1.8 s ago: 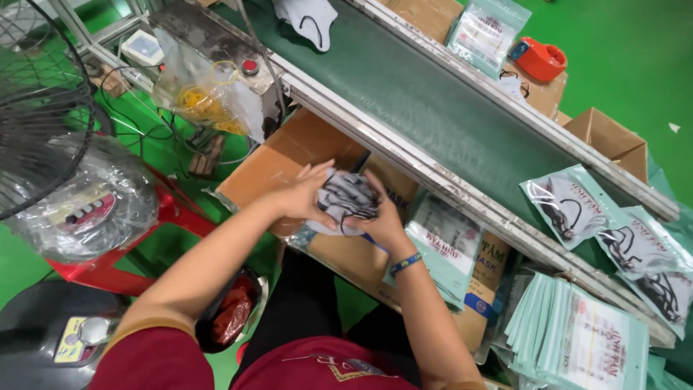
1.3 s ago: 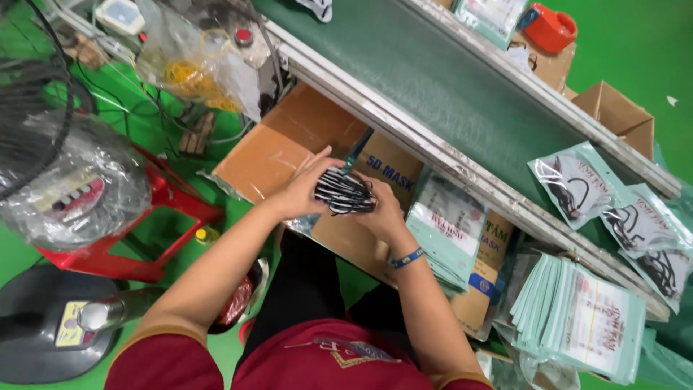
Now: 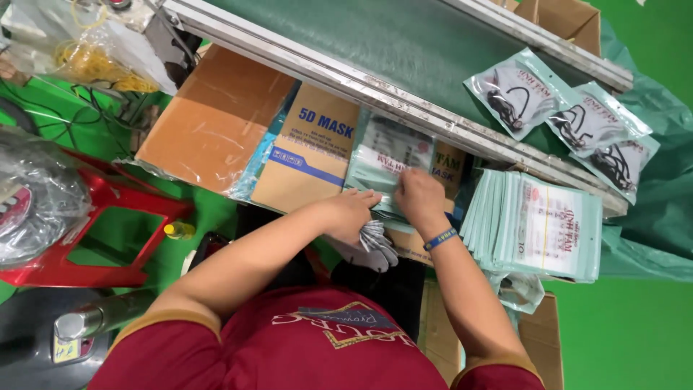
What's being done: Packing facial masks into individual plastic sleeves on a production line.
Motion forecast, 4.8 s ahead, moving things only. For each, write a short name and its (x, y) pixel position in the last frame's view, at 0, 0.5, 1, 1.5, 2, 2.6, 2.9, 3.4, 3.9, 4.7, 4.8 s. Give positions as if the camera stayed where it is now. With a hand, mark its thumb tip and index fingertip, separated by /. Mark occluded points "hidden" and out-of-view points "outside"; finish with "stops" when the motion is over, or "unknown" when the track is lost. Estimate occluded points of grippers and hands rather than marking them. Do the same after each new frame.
stack of grey masks: (368, 244) (369, 192) (390, 175) (370, 277) (373, 271) (375, 269) (371, 260) (525, 135) (521, 114) stops
mint-green plastic sleeve: (391, 163) (393, 172) (397, 174) (368, 270) (373, 262) (375, 261) (371, 250) (532, 121) (524, 109) stops
stack of grey masks: outside outside outside outside outside outside outside outside outside (368, 89) (371, 91)
left hand: (359, 244)/(372, 215) (352, 185)/(360, 172) (360, 196)/(369, 180) (358, 266)/(355, 260) (363, 252)/(361, 237) (353, 246)/(347, 238) (348, 241)/(334, 234) (332, 86)/(322, 30) outside outside outside
right hand: (398, 188)/(401, 186) (414, 172)/(403, 159) (352, 217)/(360, 178) (368, 267)/(369, 249) (385, 245)/(384, 239) (408, 242)/(406, 235) (422, 235)/(420, 227) (613, 94)/(614, 97) (430, 111)/(435, 84) (400, 126)/(405, 114) (404, 126)/(408, 115)

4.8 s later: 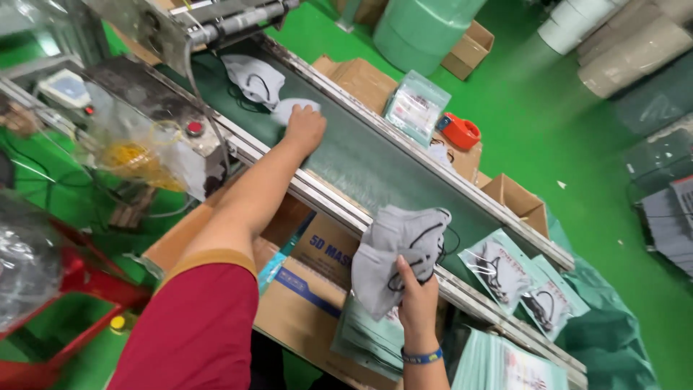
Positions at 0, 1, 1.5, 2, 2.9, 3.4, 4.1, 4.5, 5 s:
stack of grey masks: (397, 253) (276, 269) (287, 275) (280, 276) (278, 278) (319, 287) outside (372, 385) (367, 385)
mint-green plastic sleeve: (371, 328) (371, 328) (371, 328) (371, 328) (371, 328) (371, 328) (397, 306) (396, 294) (392, 302)
left hand: (320, 127)/(322, 125) (254, 286)/(277, 232) (279, 290)/(287, 247) (275, 284)/(278, 258) (272, 298)/(276, 252) (273, 335)/(285, 260) (352, 382)/(363, 347) (352, 372)/(358, 349) (356, 375)/(359, 347)
right hand: (401, 259)/(404, 248) (288, 286)/(296, 245) (297, 280)/(307, 240) (297, 274)/(299, 248) (297, 288)/(299, 259) (308, 303)/(308, 286) (386, 338)/(391, 338) (389, 325)/(392, 321) (389, 322)/(390, 307)

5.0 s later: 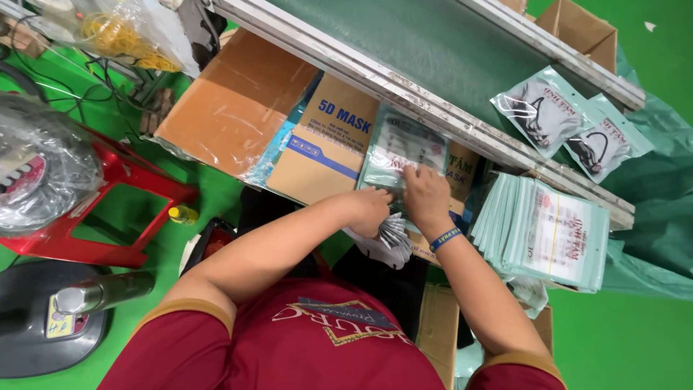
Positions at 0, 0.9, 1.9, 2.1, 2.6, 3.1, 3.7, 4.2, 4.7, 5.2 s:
stack of grey masks: (384, 239) (397, 190) (386, 260) (389, 268) (389, 266) (535, 150) (546, 119) stops
mint-green plastic sleeve: (405, 157) (390, 192) (388, 250) (390, 260) (392, 254) (542, 140) (551, 118) stops
stack of grey masks: outside outside outside outside outside outside outside (328, 112) (297, 147) (327, 167)
left hand: (376, 236)/(380, 215) (377, 219)/(388, 201) (382, 236)/(384, 227) (377, 239)/(373, 235) (368, 225)/(362, 211) (333, 56)/outside outside (321, 149)/(332, 89) (298, 168)/(295, 118) (298, 220)/(321, 162)
right hand: (408, 188)/(407, 173) (353, 235)/(348, 200) (403, 233)/(402, 230) (413, 238)/(413, 233) (445, 224)/(445, 217) (632, 143)/(657, 136) (378, 86)/(422, 15) (331, 133)/(350, 102) (317, 164)/(325, 136) (320, 198)/(324, 180)

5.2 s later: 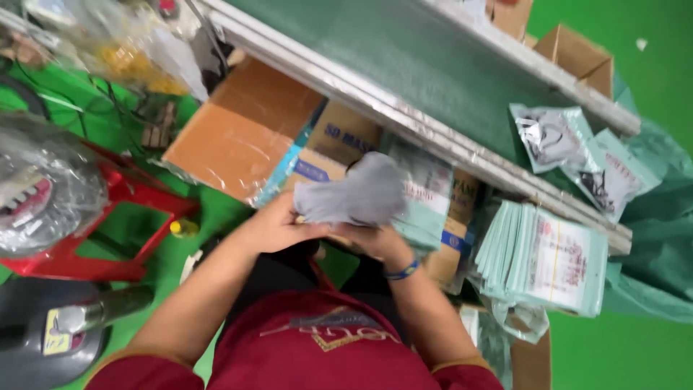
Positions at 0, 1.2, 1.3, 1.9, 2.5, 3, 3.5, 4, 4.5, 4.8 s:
stack of grey masks: (353, 194) (387, 272) (389, 271) (400, 215) (389, 274) (396, 293) (411, 295) (404, 292) (404, 285) (404, 282)
mint-green plastic sleeve: (420, 193) (414, 184) (416, 189) (452, 223) (384, 273) (398, 284) (414, 286) (406, 284) (408, 278) (407, 275)
left hand: (320, 243)/(341, 186) (372, 262)/(379, 249) (372, 258)/(380, 246) (378, 210)/(387, 185) (397, 287)/(410, 266) (381, 262)/(386, 247) (374, 264)/(371, 256) (394, 260)/(394, 254) (384, 267)/(385, 232) (378, 261)/(378, 252)
right hand: (335, 219)/(339, 201) (411, 211)/(415, 194) (409, 205)/(406, 191) (399, 208)/(412, 178) (395, 275)/(415, 212) (404, 263)/(398, 258) (457, 251)/(450, 249) (423, 261)/(419, 253) (433, 260)/(428, 250) (434, 261)/(432, 253)

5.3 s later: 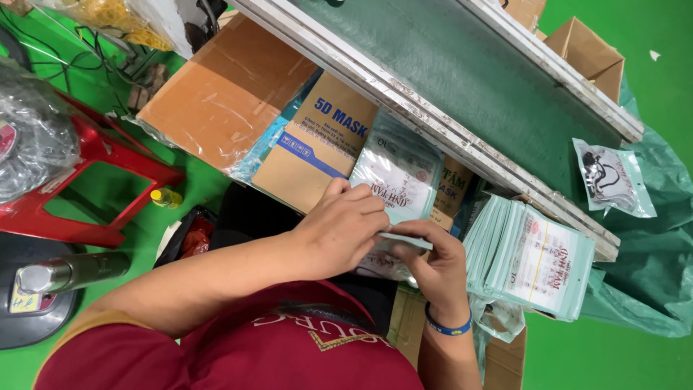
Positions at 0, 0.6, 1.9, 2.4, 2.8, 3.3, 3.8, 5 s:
stack of grey masks: (388, 261) (385, 252) (595, 192) stops
mint-green plastic sleeve: (391, 253) (390, 242) (598, 184) stops
stack of grey masks: hidden hidden outside outside outside (401, 58) (293, 135) (238, 139)
mint-green plastic sleeve: (397, 170) (397, 170) (397, 170) (397, 170) (397, 170) (397, 170) (397, 170) (372, 166)
left hand: (375, 243)/(381, 234) (365, 222)/(353, 213) outside outside (313, 36)/(342, 9) (397, 83)/(395, 35) (280, 158)/(292, 109) (246, 153)/(243, 143)
right hand: (397, 249)/(399, 231) (427, 227)/(426, 222) (359, 222)/(347, 204) unknown

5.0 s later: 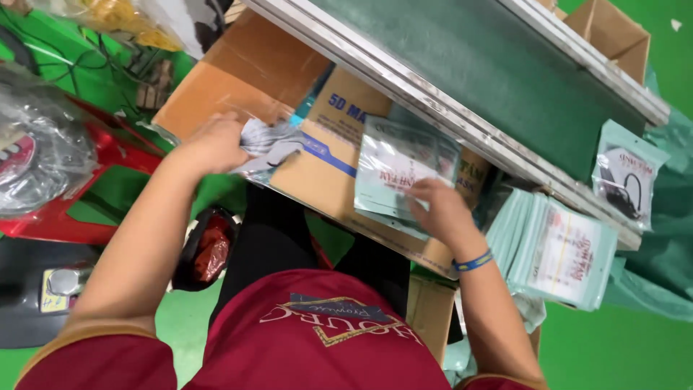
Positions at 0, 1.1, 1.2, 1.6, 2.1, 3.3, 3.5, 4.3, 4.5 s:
stack of grey masks: (267, 146) (373, 186) (388, 177) (388, 228) (405, 246) (400, 240) (404, 239) (486, 178) (534, 138)
mint-green plastic sleeve: (403, 171) (430, 179) (447, 187) (389, 226) (412, 238) (405, 232) (411, 230) (497, 159) (541, 128)
left hand: (275, 160)/(271, 149) (363, 185)/(368, 173) (373, 179)/(381, 162) (381, 254)/(395, 244) (411, 225)/(408, 213) (398, 229)/(401, 209) (383, 218)/(371, 212) (397, 134)/(386, 123) (350, 20)/outside
right hand: (409, 201)/(405, 192) (424, 178)/(423, 160) (397, 191)/(410, 158) (368, 257)/(378, 237) (427, 220)/(425, 211) (430, 218)/(424, 217) (448, 216)/(445, 215) (571, 133)/(566, 158) (641, 102)/(641, 97)

